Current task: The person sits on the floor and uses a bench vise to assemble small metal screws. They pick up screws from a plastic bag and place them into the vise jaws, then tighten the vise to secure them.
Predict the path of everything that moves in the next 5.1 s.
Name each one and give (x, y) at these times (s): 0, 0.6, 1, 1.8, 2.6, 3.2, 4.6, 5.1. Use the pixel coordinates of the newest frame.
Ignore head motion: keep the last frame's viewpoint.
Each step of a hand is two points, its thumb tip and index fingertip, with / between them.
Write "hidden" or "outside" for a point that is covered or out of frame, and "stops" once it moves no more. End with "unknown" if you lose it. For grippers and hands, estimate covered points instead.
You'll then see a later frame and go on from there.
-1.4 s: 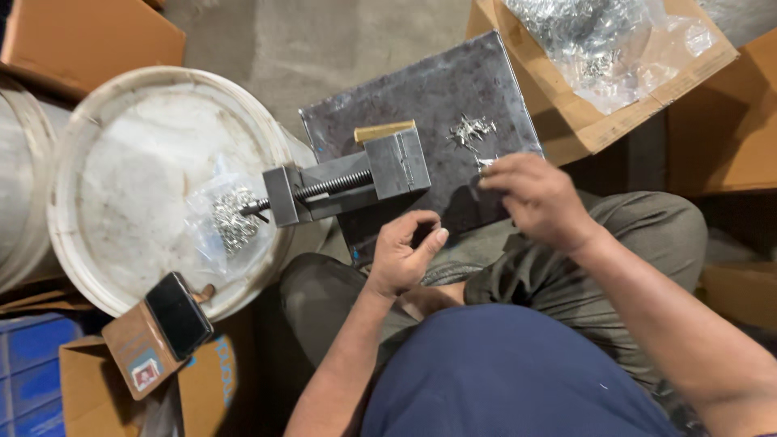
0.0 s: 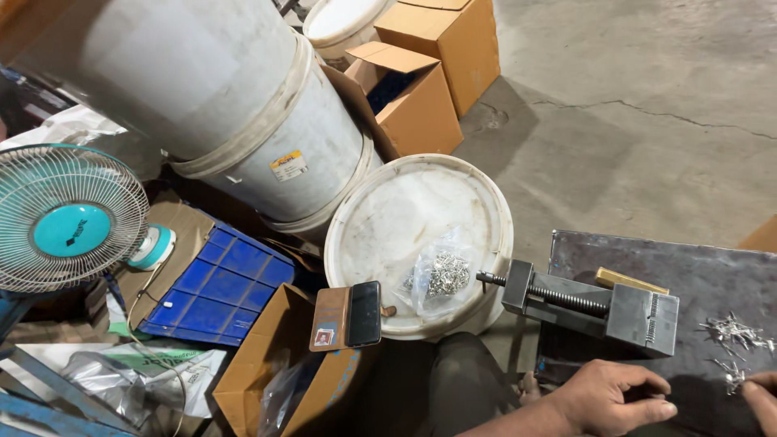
small silver screw: hidden (681, 400) (651, 394) (638, 342) stops
small silver screw: hidden hidden hidden hidden hidden (728, 378) (665, 394) (647, 373)
left hand: (659, 417)/(654, 401) (665, 411)/(666, 383) (647, 396)/(648, 403) (642, 407)/(646, 396) (638, 405)/(642, 391) (642, 408)/(640, 400) (649, 403)/(653, 385) (632, 390)/(645, 386)
right hand: (723, 353)/(727, 359) (700, 403)/(696, 406) (660, 408)/(663, 399) (646, 346)/(651, 341) (690, 356)/(693, 343) (736, 384)/(741, 375) (692, 398)/(682, 403) (660, 373)/(665, 369)

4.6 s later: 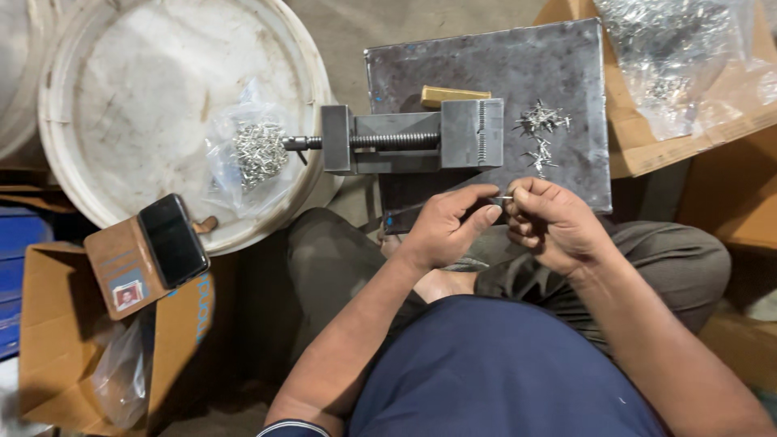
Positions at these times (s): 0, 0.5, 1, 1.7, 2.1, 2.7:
small silver screw: (504, 197) (491, 186) (479, 151) hidden hidden hidden
left hand: (495, 213)/(495, 194) (480, 206)/(488, 196) (485, 212)/(486, 182) (488, 209)/(485, 176) (482, 185)/(482, 175) (484, 193)/(481, 183)
right hand: (525, 192)/(517, 199) (504, 183)/(508, 178) (489, 158)/(490, 149) (512, 167)/(510, 152) (523, 132)/(527, 125) (512, 125)/(517, 123)

